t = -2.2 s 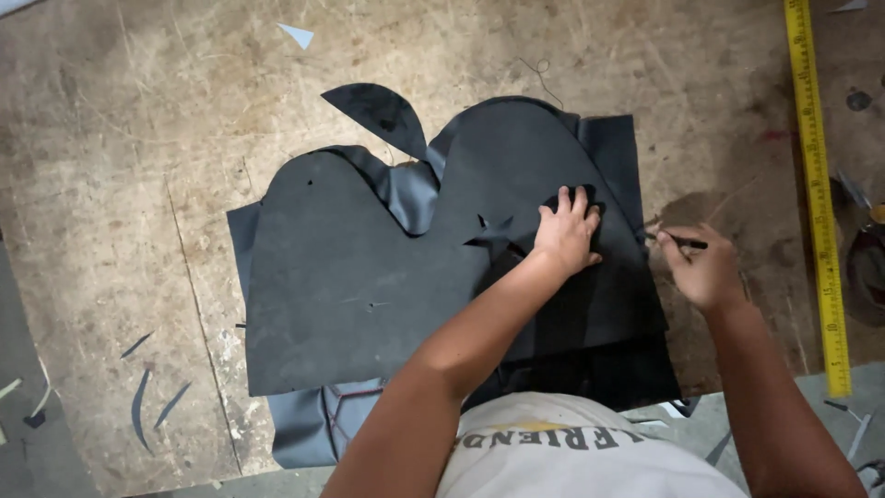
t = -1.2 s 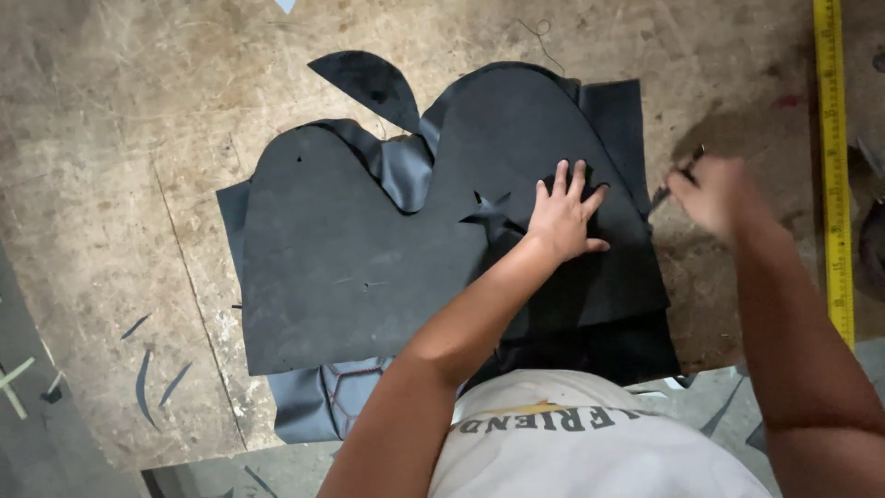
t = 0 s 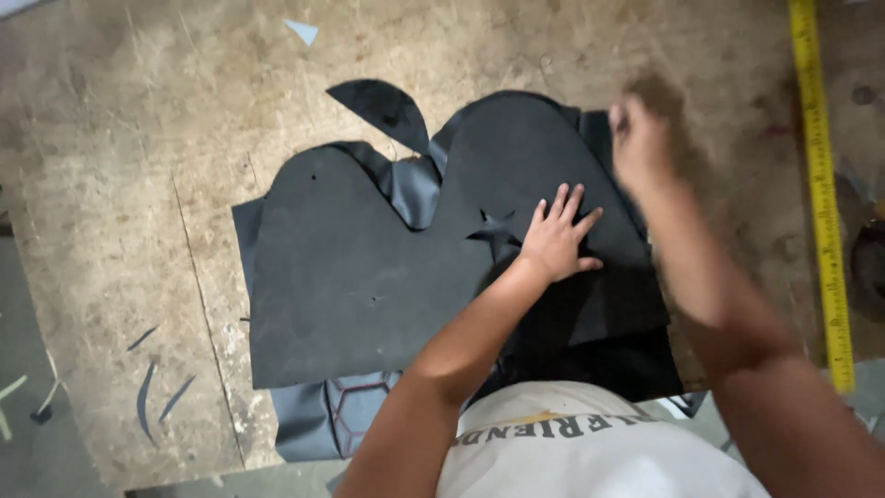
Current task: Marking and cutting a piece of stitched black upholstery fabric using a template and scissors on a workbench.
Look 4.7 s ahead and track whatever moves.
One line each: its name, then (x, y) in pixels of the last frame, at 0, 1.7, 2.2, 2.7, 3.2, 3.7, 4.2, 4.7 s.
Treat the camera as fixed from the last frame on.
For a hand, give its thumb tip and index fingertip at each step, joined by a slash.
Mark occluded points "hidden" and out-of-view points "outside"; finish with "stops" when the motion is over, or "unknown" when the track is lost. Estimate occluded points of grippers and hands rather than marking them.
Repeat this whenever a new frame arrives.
dark two-lobed template with star cutout: (449, 263) hidden (834, 92) stops
stitched black upholstery fabric: (339, 412) (443, 303) (445, 295) (444, 287) (443, 288) (436, 273) (420, 284) (420, 281)
black marking pen: (618, 120) hidden (586, 133) (521, 97) (508, 96) (341, 141) (301, 148) (297, 153)
left hand: (599, 270)/(600, 214) (331, 324)/(305, 320) (344, 326)/(313, 323) (346, 324)/(315, 322) (346, 323)/(315, 321) stops

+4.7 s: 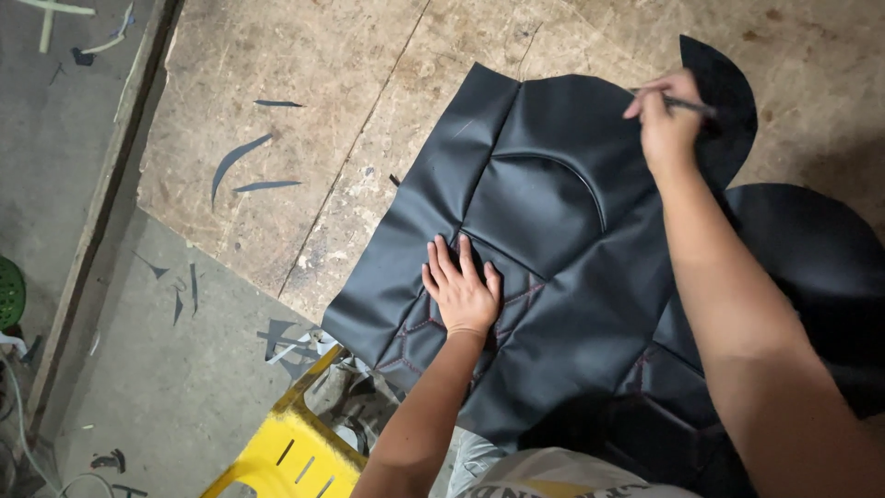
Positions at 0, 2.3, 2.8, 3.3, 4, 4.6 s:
stitched black upholstery fabric: (588, 297) (512, 296) (474, 327) (524, 285) (596, 227) (658, 337)
black marking pen: (675, 101) hidden hidden outside stops
left hand: (488, 265)/(463, 238) (376, 343)/(363, 332) (189, 151)/(192, 148) unknown

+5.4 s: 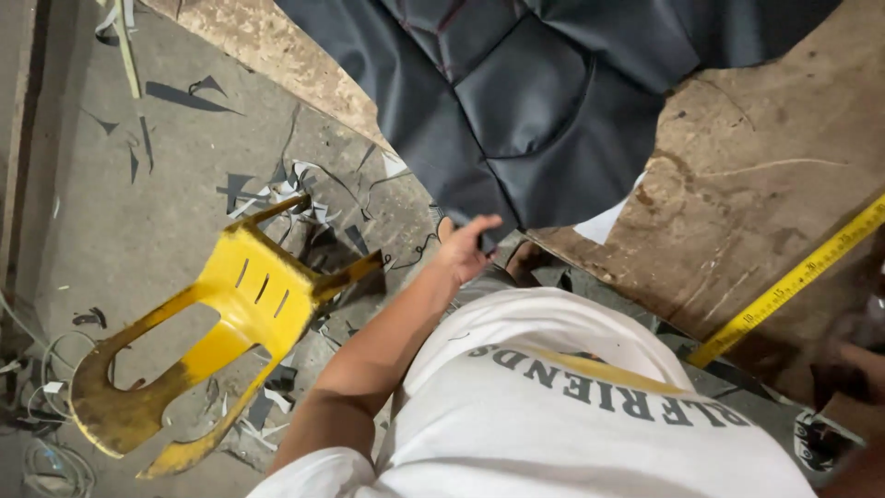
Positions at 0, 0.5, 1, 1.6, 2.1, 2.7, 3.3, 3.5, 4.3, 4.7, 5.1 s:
stitched black upholstery fabric: (553, 76) (538, 82) (549, 79) (553, 74) (559, 76) (555, 66) (551, 55) (549, 50) (513, 42) (501, 39) (490, 39)
scissors with maroon handles: hidden hidden (601, 266) (580, 253) (555, 240) (531, 224) (510, 215) (509, 212) (457, 193) (435, 186) (418, 182)
left hand: (500, 211)/(495, 219) (504, 212)/(499, 219) (518, 222)/(517, 228) (515, 221)/(515, 228) (524, 234)/(514, 238) (519, 231)/(506, 233) (483, 214)/(477, 223) (482, 218)/(475, 226) (473, 231)/(465, 235) (469, 241)/(464, 239) (461, 247)/(455, 246)

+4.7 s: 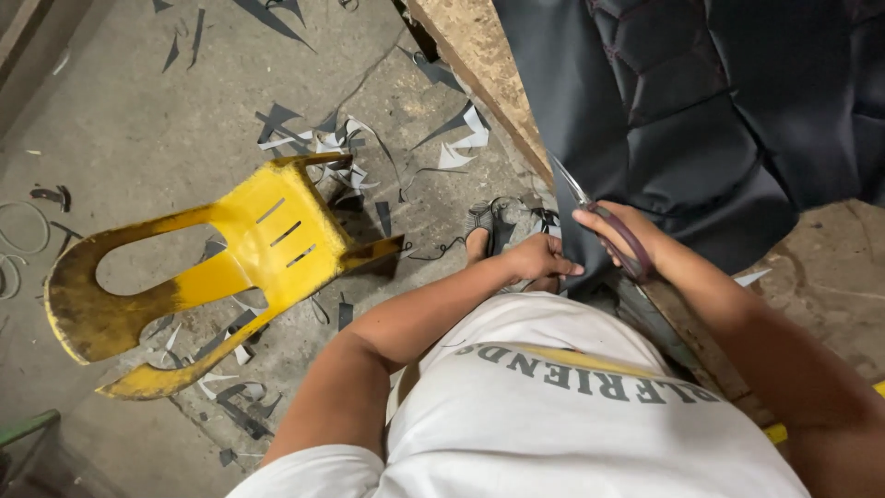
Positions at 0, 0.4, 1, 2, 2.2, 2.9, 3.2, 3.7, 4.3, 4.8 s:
stitched black upholstery fabric: (705, 104) (696, 99) (702, 90) (701, 53) (705, 29) (645, 25) (640, 37) (639, 48) stops
scissors with maroon handles: (599, 214) (580, 205) (571, 186) (736, 324) (740, 314) (685, 327) (724, 321) (735, 326) (724, 325) (733, 316)
left hand: (580, 272)/(571, 267) (570, 275)/(561, 271) (560, 284)/(547, 276) (562, 142)/(551, 154) (535, 95)/(528, 100) (593, 139)/(595, 118) (678, 301)/(711, 263) (678, 305)/(687, 295) (674, 313)/(684, 307) (672, 316)/(685, 310)
right hand: (577, 216)/(587, 231) (559, 200)/(566, 213) (547, 179)/(553, 195) (727, 302)/(719, 302) (724, 295)/(724, 292) (699, 312)/(665, 315) (734, 306)/(692, 309) (725, 314)/(685, 317) (733, 312)/(687, 313) (736, 300)/(700, 319)

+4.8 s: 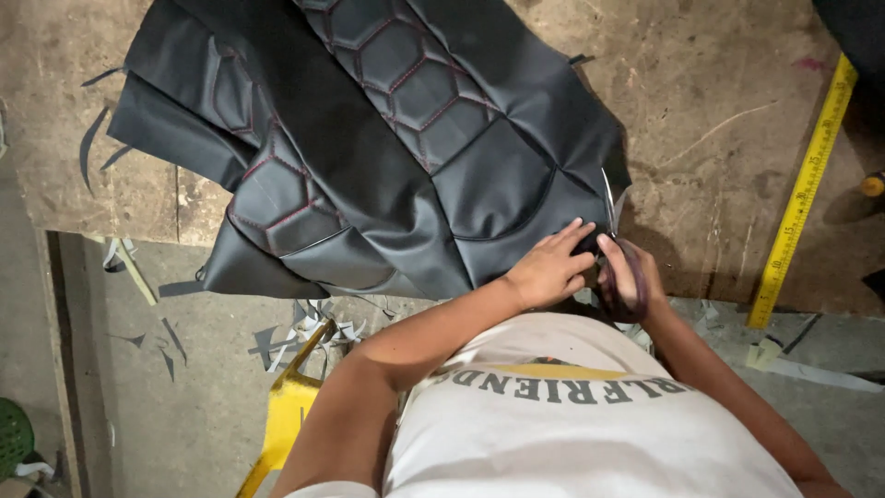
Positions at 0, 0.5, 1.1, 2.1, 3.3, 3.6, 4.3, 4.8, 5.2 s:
stitched black upholstery fabric: (373, 149) (376, 148) (376, 152) (369, 163) (359, 152) (363, 142) (335, 126) (328, 121) (423, 64)
scissors with maroon handles: (615, 246) (624, 228) (619, 188) (611, 139) (576, 18) (538, 46) (448, 107) (478, 17) outside
left hand: (582, 279)/(588, 266) (582, 287)/(586, 274) (578, 292)/(566, 284) (574, 286)/(557, 276) (483, 231)/(481, 233) (424, 226)/(397, 200) (394, 191)/(354, 171) (375, 157)/(336, 137) (435, 96)/(413, 67)
right hand: (601, 236)/(599, 266) (610, 221)/(611, 248) (602, 188)/(605, 202) (591, 141)/(602, 153) (553, 35)/(577, 10) (524, 68)/(545, 42) (460, 128)/(453, 102) (457, 40)/(463, 15) outside

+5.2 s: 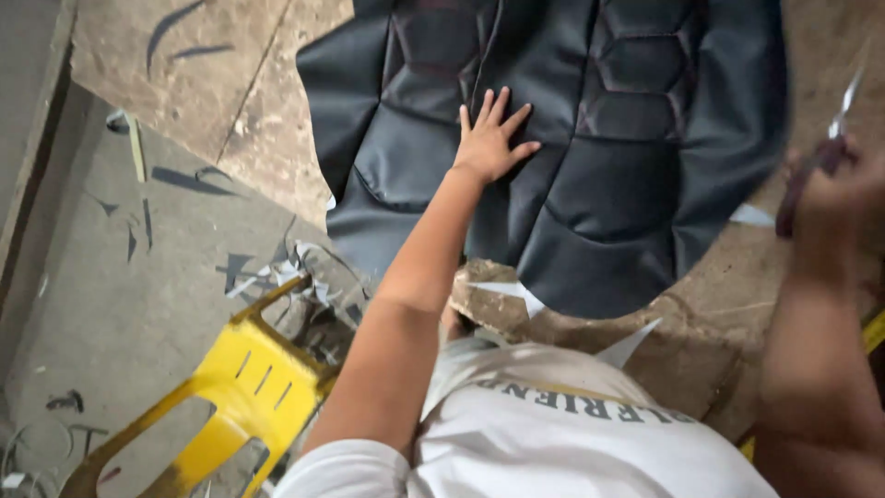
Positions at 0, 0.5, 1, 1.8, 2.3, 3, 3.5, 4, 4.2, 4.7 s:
stitched black upholstery fabric: (539, 111) (523, 178) (524, 197) (524, 191) (528, 192) (538, 197) (534, 198) (535, 195) (536, 191) (531, 187)
scissors with maroon handles: (827, 149) (676, 324) (628, 380) (627, 357) (615, 361) (579, 337) (570, 299) (566, 300) (565, 296) (557, 290)
left hand: (536, 146)/(527, 106) (475, 264)/(483, 252) (543, 276)/(534, 279) (570, 310)/(559, 318) (573, 323)/(563, 323) (565, 341)/(559, 338) (565, 354)/(553, 347) (566, 352)/(552, 341) (546, 298)/(534, 293) (532, 275)/(528, 280)
right hand: (792, 152)/(835, 135) (659, 328)/(663, 319) (618, 393)/(619, 394) (616, 372)/(619, 373) (602, 369)/(600, 361) (567, 331)/(567, 348) (557, 297)/(557, 296) (549, 297)/(558, 316) (548, 298)/(558, 314) (537, 283)/(541, 298)

